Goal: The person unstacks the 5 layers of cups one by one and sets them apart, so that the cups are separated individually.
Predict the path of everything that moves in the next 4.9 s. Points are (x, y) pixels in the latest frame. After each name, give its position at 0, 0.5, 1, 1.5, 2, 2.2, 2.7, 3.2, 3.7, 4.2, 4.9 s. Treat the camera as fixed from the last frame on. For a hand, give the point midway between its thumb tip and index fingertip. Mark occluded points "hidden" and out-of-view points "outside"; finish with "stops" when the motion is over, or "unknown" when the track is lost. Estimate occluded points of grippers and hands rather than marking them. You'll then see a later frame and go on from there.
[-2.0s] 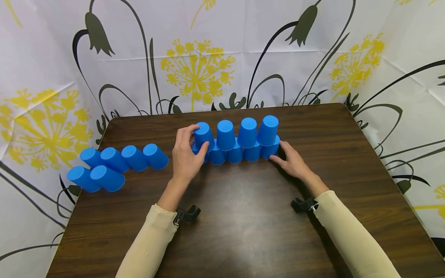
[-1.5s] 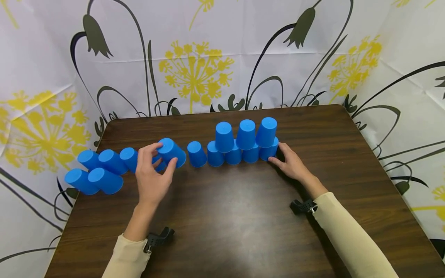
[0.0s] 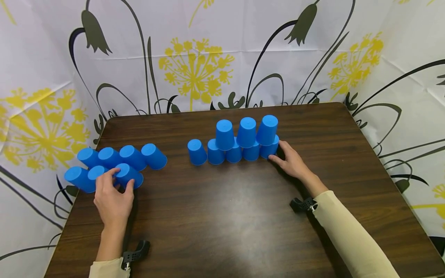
blue plastic cup: (225, 134) (225, 134) (225, 134) (225, 134) (225, 134) (225, 134) (224, 134) (194, 144) (151, 170) (149, 174) (149, 174)
left hand: (119, 173) (118, 174) (114, 171) (176, 161) (217, 140) (220, 134) (219, 131) (187, 141) (143, 167) (142, 171) (141, 172)

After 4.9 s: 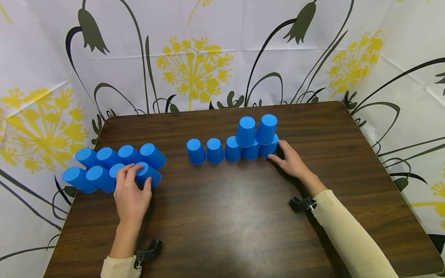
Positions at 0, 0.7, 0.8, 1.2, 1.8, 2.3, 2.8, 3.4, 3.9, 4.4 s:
blue plastic cup: (246, 131) (246, 131) (246, 131) (246, 131) (246, 131) (246, 132) (222, 150) (100, 189) (72, 204) (73, 202)
left hand: (140, 172) (147, 166) (158, 165) (219, 155) (241, 130) (240, 129) (215, 149) (91, 185) (59, 198) (61, 197)

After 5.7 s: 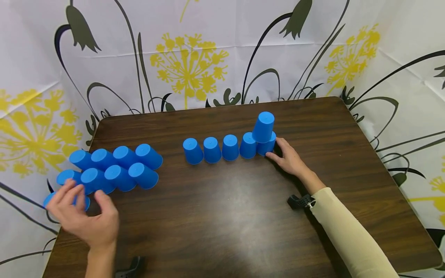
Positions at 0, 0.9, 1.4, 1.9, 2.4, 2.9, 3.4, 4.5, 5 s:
blue plastic cup: (264, 127) (264, 127) (266, 127) (262, 128) (232, 146) (142, 189) (89, 204) stops
left hand: (87, 186) (247, 134) (259, 125) (256, 125) (225, 145) (133, 187) (78, 200) (79, 200) (79, 191)

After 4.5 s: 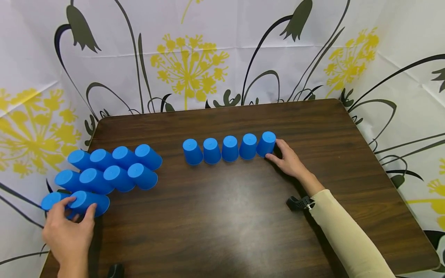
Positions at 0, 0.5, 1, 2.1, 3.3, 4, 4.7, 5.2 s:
blue plastic cup: (193, 152) (193, 152) (193, 152) (192, 153) (112, 201) (112, 200) (107, 199) (107, 199)
left hand: (77, 201) (78, 192) (169, 167) (186, 149) (106, 194) (104, 193) (123, 183) (194, 166)

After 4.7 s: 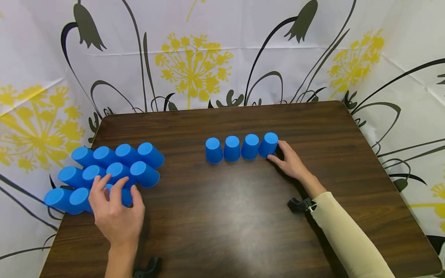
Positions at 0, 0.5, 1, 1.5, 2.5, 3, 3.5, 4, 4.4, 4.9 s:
blue plastic cup: (213, 151) (213, 151) (214, 150) (210, 153) (139, 193) (139, 194) (139, 195) (134, 196) stops
left hand: (126, 181) (196, 165) (210, 149) (204, 150) (132, 189) (131, 191) (131, 193) (125, 192) (160, 186) (210, 163)

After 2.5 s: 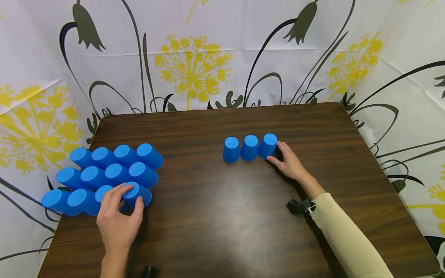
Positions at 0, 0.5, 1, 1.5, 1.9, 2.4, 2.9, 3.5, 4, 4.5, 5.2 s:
blue plastic cup: (231, 150) (231, 150) (231, 150) (231, 150) (231, 150) (231, 150) (232, 150) (231, 150) (217, 154) (172, 171) (167, 174)
left hand: (131, 190) (130, 192) (130, 194) (124, 194) (160, 187) (210, 164) (227, 150) (226, 149) (210, 151) (166, 167) (159, 169)

